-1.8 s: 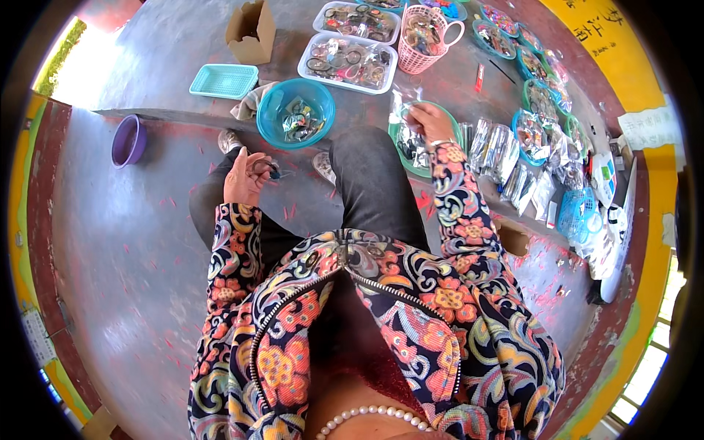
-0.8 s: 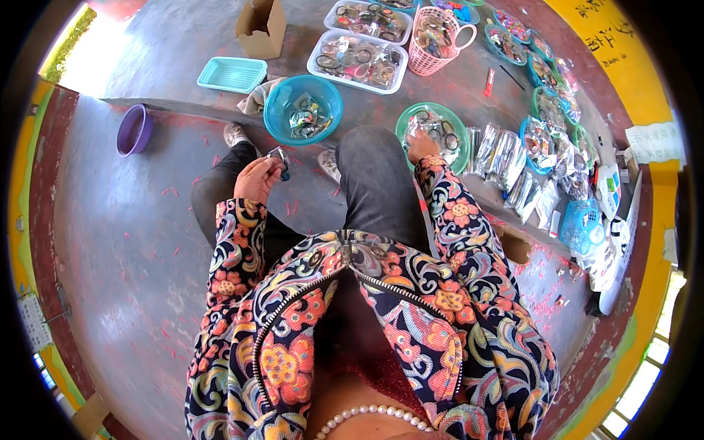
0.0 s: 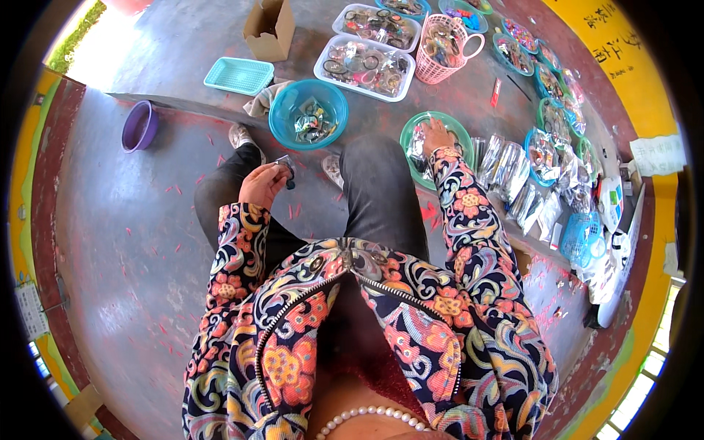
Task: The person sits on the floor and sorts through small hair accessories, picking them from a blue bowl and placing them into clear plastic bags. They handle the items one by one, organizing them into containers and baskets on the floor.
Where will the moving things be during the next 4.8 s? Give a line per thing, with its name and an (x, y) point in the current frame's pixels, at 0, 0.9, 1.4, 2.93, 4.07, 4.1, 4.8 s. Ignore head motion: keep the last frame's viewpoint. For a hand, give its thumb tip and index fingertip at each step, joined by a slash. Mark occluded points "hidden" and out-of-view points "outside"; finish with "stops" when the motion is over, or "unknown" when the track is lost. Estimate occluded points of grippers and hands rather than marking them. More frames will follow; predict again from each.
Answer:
black hair tie in clear bag: (284, 170) (287, 162) (295, 169) (300, 147) (294, 150) (293, 150) (298, 154)
right hand: (428, 134)/(426, 124) (316, 131)/(314, 128) (300, 148)/(301, 150) (308, 131)/(305, 134) (306, 132)/(302, 133) (306, 132)/(301, 133) (308, 138)/(304, 136)

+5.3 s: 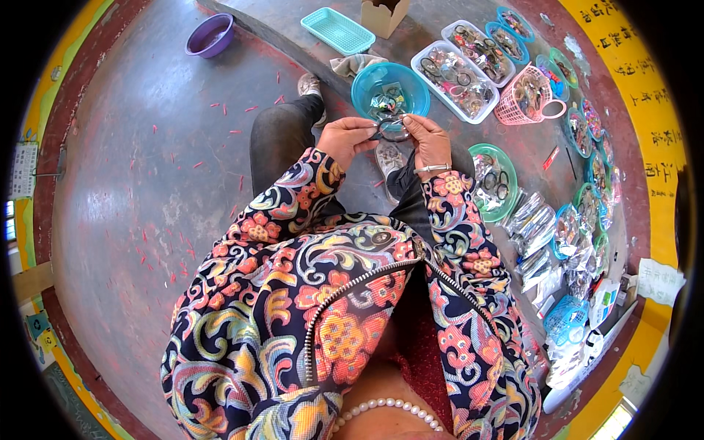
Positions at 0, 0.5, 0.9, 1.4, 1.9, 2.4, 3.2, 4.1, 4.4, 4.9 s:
black hair tie in clear bag: (392, 130) (389, 130) (386, 138) (391, 131) (387, 130) (391, 128) (503, 168) hidden hidden hidden
left hand: (369, 127)/(372, 123) (371, 124)/(376, 127) (375, 129)/(379, 132) (380, 137)/(378, 130) (376, 137)/(376, 128) (374, 130)/(377, 130) (352, 131)/(357, 137) (362, 132)/(365, 137) (366, 116)/(365, 116) (370, 113)/(369, 109)
right hand: (407, 120)/(406, 115) (403, 122)/(401, 118) (402, 123)/(400, 119) (405, 120)/(403, 118) (399, 124)/(397, 123) (404, 124)/(400, 124) (507, 180)/(505, 175) (432, 122)/(424, 118) (368, 205)/(371, 201) (360, 211)/(357, 209)

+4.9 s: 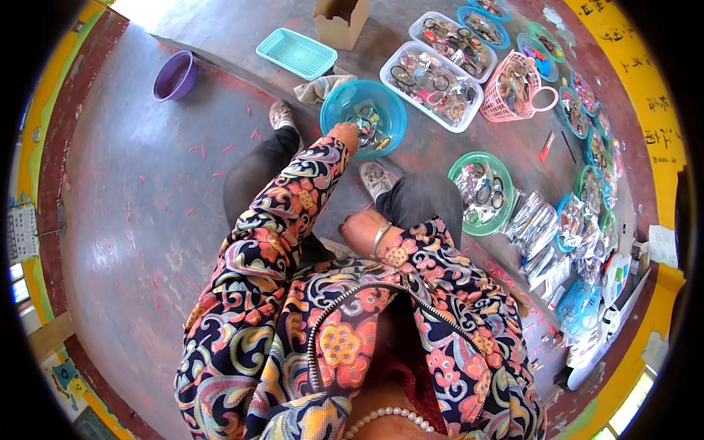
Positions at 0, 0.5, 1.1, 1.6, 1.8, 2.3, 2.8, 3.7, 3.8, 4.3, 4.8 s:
bagged hair tie with colorful stars: hidden (358, 125) (353, 117) (373, 172) (373, 173) (374, 175) (362, 172) (369, 155) (368, 156) (364, 169) (365, 166)
left hand: (353, 137)/(351, 132) (357, 132)/(353, 128) (352, 119)/(354, 121) (357, 174)/(369, 163) (362, 176)/(367, 165) (373, 172)/(375, 171) (363, 168)/(365, 166) (360, 170)/(360, 155) (358, 160)/(350, 143) (360, 161)/(362, 158) (360, 165)/(363, 152)
right hand: (354, 237)/(351, 236) (343, 250)/(341, 243) (348, 236)/(346, 234) (380, 152)/(377, 145) (378, 154)/(375, 152) (380, 152)/(378, 149) (373, 162)/(370, 150) (384, 151)/(380, 144) (382, 153)/(379, 148) (377, 154)/(371, 155) (372, 163)/(368, 161)

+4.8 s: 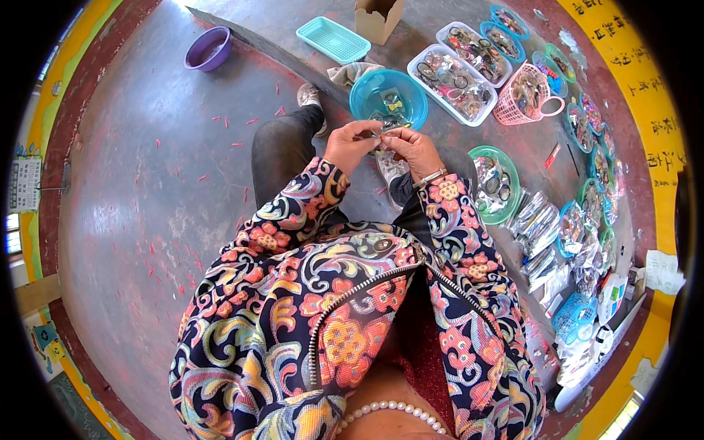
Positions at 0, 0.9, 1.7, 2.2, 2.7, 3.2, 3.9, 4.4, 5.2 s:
left hand: (376, 140)/(380, 128) (376, 139)/(383, 125) (378, 139)/(381, 130) (379, 136)/(384, 144) (376, 135)/(377, 139) (377, 140)/(379, 141) (380, 150)/(385, 145) (376, 140)/(380, 141) (380, 146)/(384, 148)

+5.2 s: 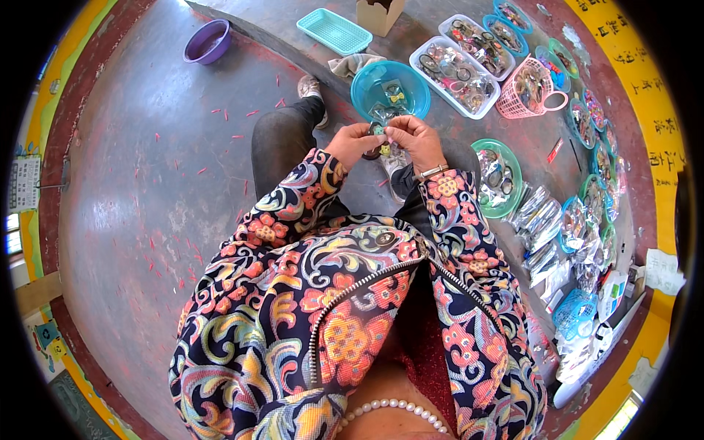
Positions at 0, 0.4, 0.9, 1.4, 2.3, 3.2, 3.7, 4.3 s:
bagged hair tie with colorful stars: (380, 142) (382, 144) (379, 152) (372, 129) (384, 133) (384, 130) (383, 130) (380, 124)
left hand: (383, 137)/(387, 140) (383, 145)/(386, 145) (388, 136)/(390, 138) (367, 118)/(368, 119) (375, 137)/(380, 128) (371, 121)/(374, 122) (369, 119)/(375, 123) (357, 112)/(366, 117)

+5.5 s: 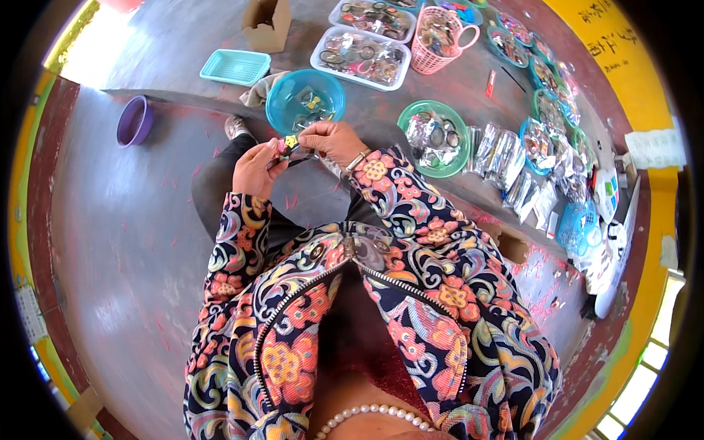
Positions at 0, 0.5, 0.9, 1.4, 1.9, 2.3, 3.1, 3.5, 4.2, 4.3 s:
bagged hair tie with colorful stars: (292, 147) (404, 111) (432, 137) (421, 131) (416, 129) stops
dark hair tie in clear packet: hidden hidden hidden hidden hidden hidden hidden (293, 123) (287, 99) (272, 101)
left hand: (270, 142)/(278, 144) (268, 145)/(280, 146) (270, 156)/(278, 157) (274, 158)/(282, 159) (275, 160)/(283, 162) (280, 156)/(287, 159) (292, 128)/(289, 130) (296, 131)/(289, 126) (289, 106)/(288, 106) (276, 110)/(275, 108)
right hand: (301, 140)/(299, 139) (422, 115)/(417, 112) (434, 142)/(432, 142) (425, 130)/(422, 126) (424, 146)/(419, 140) (416, 118)/(409, 111) (315, 200)/(317, 200) (301, 215)/(302, 213) (299, 183)/(302, 180) (292, 158)/(295, 153)

